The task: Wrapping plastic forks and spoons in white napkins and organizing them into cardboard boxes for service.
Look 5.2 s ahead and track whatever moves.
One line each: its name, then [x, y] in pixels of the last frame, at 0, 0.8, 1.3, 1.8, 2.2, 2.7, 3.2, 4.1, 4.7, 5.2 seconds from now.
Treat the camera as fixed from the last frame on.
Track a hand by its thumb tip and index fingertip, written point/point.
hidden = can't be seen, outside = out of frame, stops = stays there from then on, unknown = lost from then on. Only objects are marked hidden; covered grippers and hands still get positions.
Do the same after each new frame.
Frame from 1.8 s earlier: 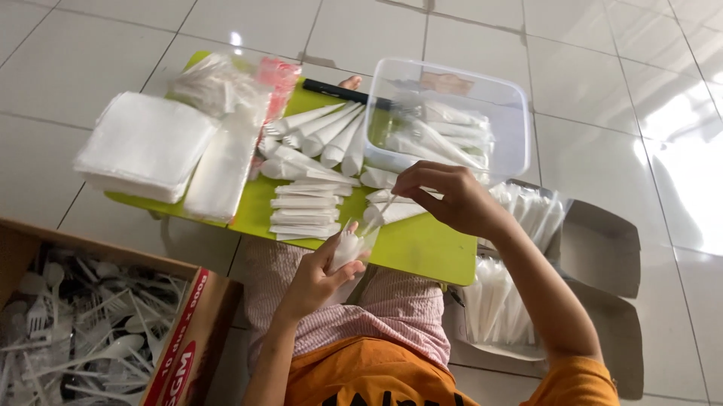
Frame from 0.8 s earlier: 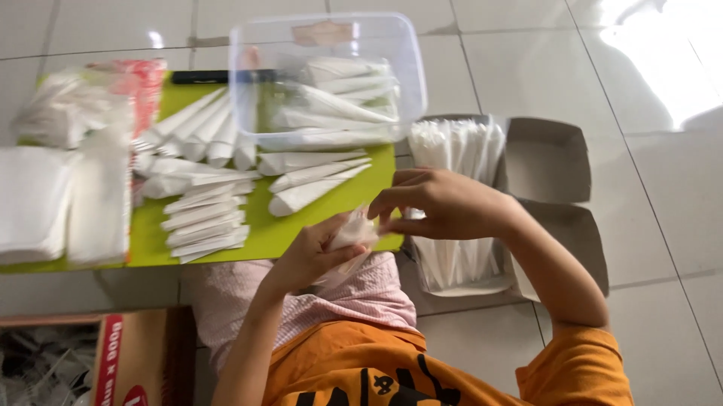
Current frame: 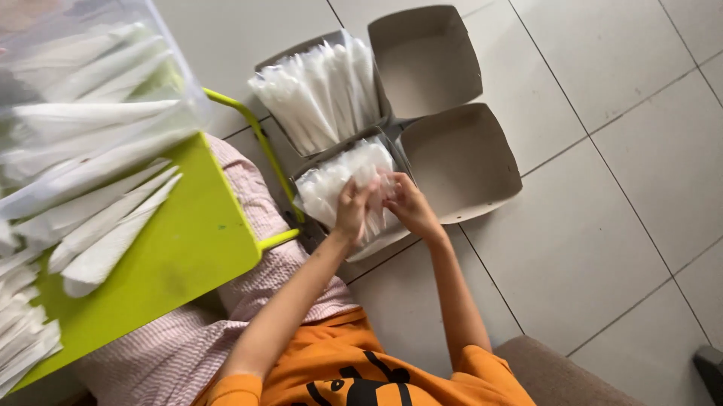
bagged napkin-wrapped cutlery: hidden hidden hidden hidden hidden hidden hidden [30, 71] outside outside
left hand: [379, 179]/[372, 169] [378, 202]/[385, 176] [356, 248]/[341, 203] [330, 222]/[327, 195] [312, 235]/[316, 236] [332, 247]/[331, 235] [134, 282]/[132, 273] outside outside outside
right hand: [380, 205]/[384, 177] [390, 222]/[395, 213] [381, 119]/[379, 102] [378, 124]/[377, 100] [338, 199]/[332, 184] [296, 231]/[288, 212] [289, 166]/[287, 157] [120, 75]/[86, 48] [41, 372]/[0, 356] [50, 331]/[43, 334]

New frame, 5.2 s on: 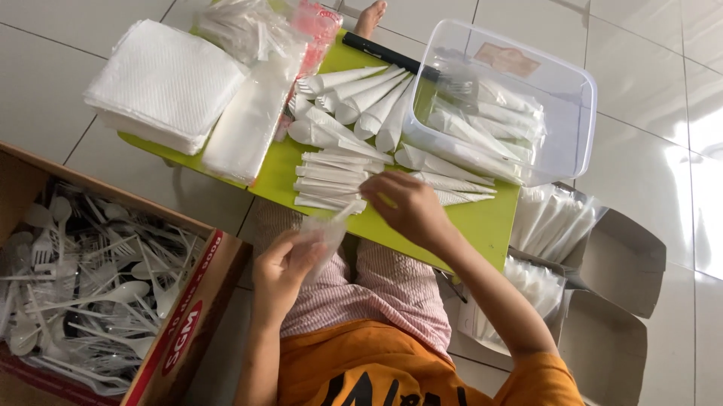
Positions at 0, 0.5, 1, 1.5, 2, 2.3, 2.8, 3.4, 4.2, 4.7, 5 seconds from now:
bagged napkin-wrapped cutlery: [320, 242] [367, 252] [423, 255] [473, 269] [584, 232] [571, 224] [516, 208] hidden hidden hidden hidden
bagged napkin-wrapped cutlery: hidden hidden hidden hidden [453, 126] [453, 126] [453, 126] [453, 126] [453, 126] [467, 99] [564, 71]
paper-wrapped toothpick: [349, 209] [414, 224] [433, 243] hidden hidden hidden hidden hidden hidden hidden hidden
paper-wrapped toothpick: hidden hidden hidden hidden hidden hidden hidden hidden hidden [396, 140] [434, 106]
left hand: [329, 248]/[324, 239] [377, 262]/[370, 251] [432, 260]/[424, 254] [482, 267]/[476, 245] [612, 216]/[598, 204] [606, 197]/[607, 187] [562, 267]/[581, 266] [343, 236]/[335, 234] [385, 279]/[376, 279] [410, 146]/[427, 145] [479, 132]/[471, 102]
right hand: [368, 193]/[364, 192] [457, 214]/[447, 216] [444, 241]/[447, 240] [501, 263]/[496, 246] [547, 261]/[563, 240] [535, 237]/[540, 236] [512, 224]/[515, 232] [501, 131]/[503, 138] [452, 130]/[455, 109] [463, 122]/[470, 80] [522, 79]/[560, 43]

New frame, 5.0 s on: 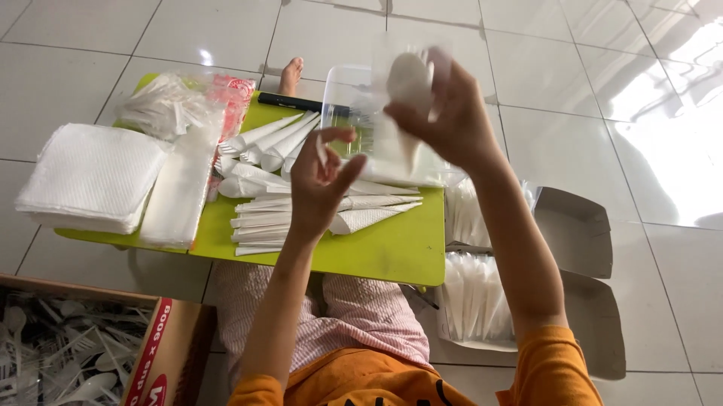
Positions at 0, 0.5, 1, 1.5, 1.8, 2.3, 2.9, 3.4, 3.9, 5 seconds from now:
bagged napkin-wrapped cutlery: [409, 99] [381, 181] [369, 206] [376, 216] [385, 222] [379, 261] [439, 280] [523, 227] [500, 198] hidden
paper-wrapped toothpick: [321, 152] [357, 168] [395, 184] [444, 171] [403, 207] hidden hidden hidden hidden hidden
left hand: [365, 164]/[354, 140] [378, 203]/[373, 201] [360, 229]/[357, 225] [359, 238]/[360, 230] [366, 243]/[367, 235] [382, 248]/[383, 242] [453, 274]/[451, 256] [525, 206]/[525, 196] [509, 169]/[508, 161] [358, 166]/[358, 137]
right hand: [385, 111]/[406, 75] [352, 204]/[350, 183] [430, 178]/[425, 180] [481, 164]/[479, 163] [439, 193]/[434, 191] [403, 233]/[406, 225] [437, 261]/[443, 253] [554, 226]/[565, 198] [486, 209]/[493, 210] [390, 154]/[385, 139]

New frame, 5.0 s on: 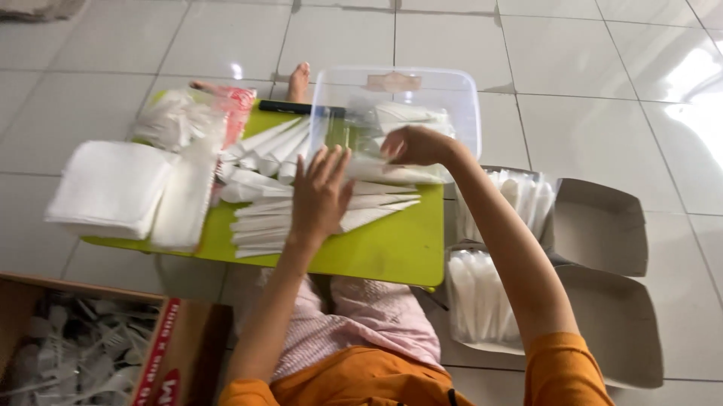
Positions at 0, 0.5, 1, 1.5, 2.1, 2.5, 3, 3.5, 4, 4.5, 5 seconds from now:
bagged napkin-wrapped cutlery: [384, 171] [364, 153] [247, 139] [202, 227] [250, 228] [260, 244] [288, 263] [318, 261] [401, 247] [501, 244] [547, 238]
paper-wrapped toothpick: hidden hidden hidden hidden hidden [308, 161] [320, 201] [345, 230] hidden hidden hidden
left hand: [353, 179]/[351, 150] [359, 184]/[349, 150] [325, 180]/[306, 153] [247, 221]/[241, 208] [294, 233]/[292, 224] [296, 244]/[299, 236] [318, 266]/[325, 252] [338, 275]/[347, 264] [398, 274]/[399, 267] [469, 275]/[462, 273] [512, 270]/[500, 270]
right hand: [388, 164]/[383, 148] [385, 162]/[379, 145] [300, 176]/[310, 124] [311, 199]/[308, 186] [317, 190]/[308, 179] [310, 171]/[309, 163] [324, 218]/[307, 169] [350, 213]/[336, 203] [427, 263]/[416, 255] [518, 265]/[516, 259] [544, 281]/[536, 268]

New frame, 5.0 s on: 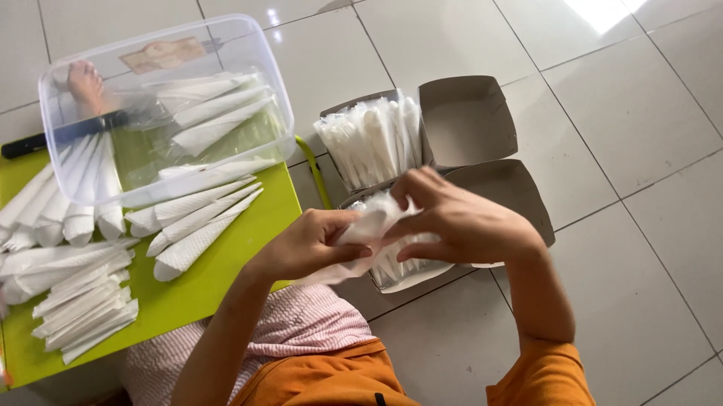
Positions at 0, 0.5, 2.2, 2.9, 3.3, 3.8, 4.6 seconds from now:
bagged napkin-wrapped cutlery: [361, 235] [379, 126] hidden hidden hidden hidden hidden
bagged napkin-wrapped cutlery: [212, 169] [212, 169] [212, 169] [226, 151] [107, 129] outside outside
left hand: [369, 255]/[363, 254] [396, 138]/[383, 105] [332, 186]/[339, 169] [181, 232]/[142, 204] [118, 263]/[77, 239] [69, 332]/[30, 304] [2, 362]/[14, 332]
right hand: [399, 257]/[392, 240] [388, 134]/[399, 124] [298, 108]/[308, 76] [247, 158]/[239, 156] [180, 155]/[177, 127] [103, 308]/[115, 292] [135, 280]/[130, 275]

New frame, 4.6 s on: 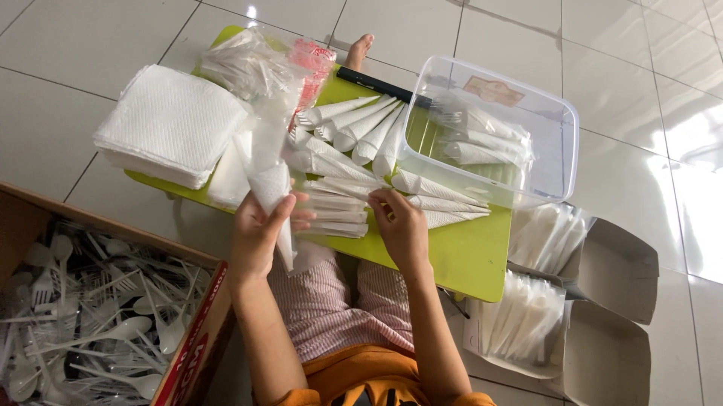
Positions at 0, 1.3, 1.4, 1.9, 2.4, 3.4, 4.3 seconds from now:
bagged napkin-wrapped cutlery: [271, 194] [369, 243] [373, 246] [398, 251] [455, 274] [610, 261] [524, 225]
paper-wrapped toothpick: [345, 194] [430, 185] [430, 187] [435, 247] hidden hidden hidden
left hand: [290, 196]/[288, 180] [382, 268]/[386, 257] [385, 270]/[390, 259] [387, 269]/[389, 256] [437, 293]/[432, 281] [604, 274]/[595, 265] [552, 214]/[545, 182]
right hand: [372, 204]/[370, 198] [466, 160]/[471, 152] [464, 166]/[469, 159] [449, 239]/[445, 231] [526, 282]/[520, 251] [640, 291]/[646, 273] [515, 235]/[521, 228]

